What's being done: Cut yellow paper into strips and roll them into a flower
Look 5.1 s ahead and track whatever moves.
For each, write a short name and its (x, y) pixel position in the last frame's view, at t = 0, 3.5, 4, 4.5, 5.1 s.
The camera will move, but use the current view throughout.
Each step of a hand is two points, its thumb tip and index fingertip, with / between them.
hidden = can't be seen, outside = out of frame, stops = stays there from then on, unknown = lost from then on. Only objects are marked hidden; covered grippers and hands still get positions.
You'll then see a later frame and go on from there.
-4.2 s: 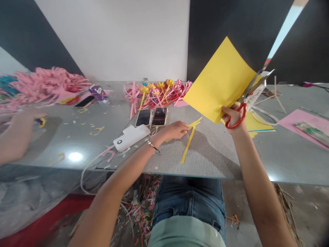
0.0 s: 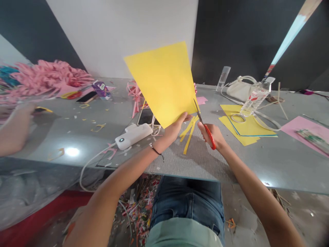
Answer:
yellow paper sheet: (164, 82) hidden (159, 88) stops
red-handled scissors: (204, 126) (198, 125) stops
right hand: (198, 123)/(205, 136) (192, 125)/(199, 135) (192, 127)/(199, 137) (191, 127)/(200, 138) (191, 127)/(199, 140)

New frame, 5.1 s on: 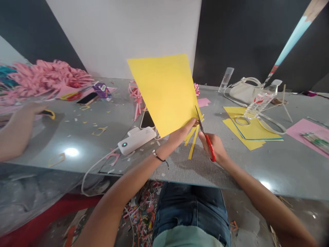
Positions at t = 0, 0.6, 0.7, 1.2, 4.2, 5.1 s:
yellow paper sheet: (164, 93) (165, 92) (165, 92) (169, 95) (193, 103) (197, 100)
red-handled scissors: (205, 134) (204, 134) (205, 134) (206, 133) (217, 127) (222, 126)
left hand: (197, 118)/(199, 123) (196, 118)/(198, 124) (196, 118)/(198, 125) (198, 119)/(199, 124) (210, 133)/(208, 131) (204, 127)/(201, 136)
right hand: (198, 133)/(206, 146) (197, 135)/(209, 146) (197, 135)/(209, 145) (198, 134)/(205, 148) (212, 124)/(211, 139) (216, 124)/(215, 137)

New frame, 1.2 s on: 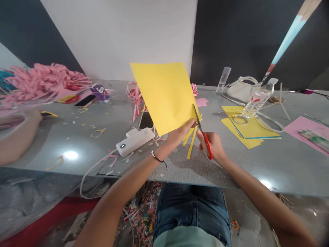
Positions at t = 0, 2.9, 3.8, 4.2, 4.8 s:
yellow paper sheet: (166, 95) (190, 103) (194, 100) (195, 100) (198, 101)
red-handled scissors: (203, 132) (214, 126) (219, 125) stops
left hand: (195, 119)/(196, 124) (207, 132)/(206, 130) (201, 126)/(198, 136) unknown
right hand: (195, 133)/(202, 147) (208, 123)/(209, 138) (213, 123)/(213, 136) (214, 121)/(212, 134) (215, 121)/(211, 134)

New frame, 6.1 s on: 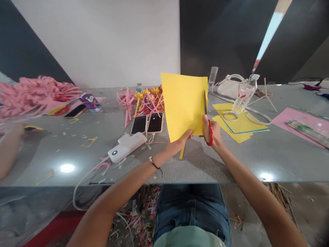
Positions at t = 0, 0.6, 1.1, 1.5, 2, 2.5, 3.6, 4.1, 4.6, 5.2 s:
yellow paper sheet: (185, 106) (186, 108) (188, 110) (190, 110) (191, 112) (193, 113) (186, 112) (152, 98) (155, 97) (156, 96)
red-handled scissors: (208, 119) (208, 118) (210, 117) (210, 116) (212, 115) (212, 114) hidden (196, 127) stops
left hand: (194, 129)/(191, 138) (194, 130)/(192, 140) (195, 132)/(193, 142) (195, 133)/(193, 143) (197, 133)/(194, 144) (198, 134)/(194, 144) (192, 131)/(192, 138) (172, 115)/(172, 117) (176, 117)/(177, 120) (176, 118)/(179, 122)
right hand: (203, 115)/(201, 129) (203, 115)/(208, 130) (205, 114)/(212, 129) (206, 114)/(213, 128) stops

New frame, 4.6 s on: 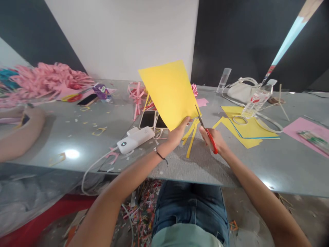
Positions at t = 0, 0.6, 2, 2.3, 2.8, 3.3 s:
yellow paper sheet: (170, 93) (171, 93) (166, 94) (162, 98) (173, 98) (177, 99)
left hand: (188, 116)/(189, 119) (189, 117)/(191, 121) (188, 115)/(189, 122) (189, 117)/(188, 125) (197, 122)/(195, 129) (200, 125)/(198, 120)
right hand: (199, 128)/(207, 140) (200, 127)/(207, 140) (196, 130)/(206, 142) (194, 131)/(200, 144) (198, 129)/(201, 142) (200, 128)/(201, 140)

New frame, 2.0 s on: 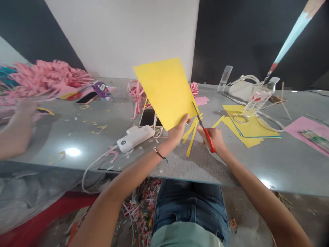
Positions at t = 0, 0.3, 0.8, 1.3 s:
yellow paper sheet: (167, 91) (162, 96) (173, 96) (178, 97)
left hand: (188, 113)/(189, 120) (190, 115)/(189, 124) (197, 120)/(195, 128) (201, 123)/(198, 118)

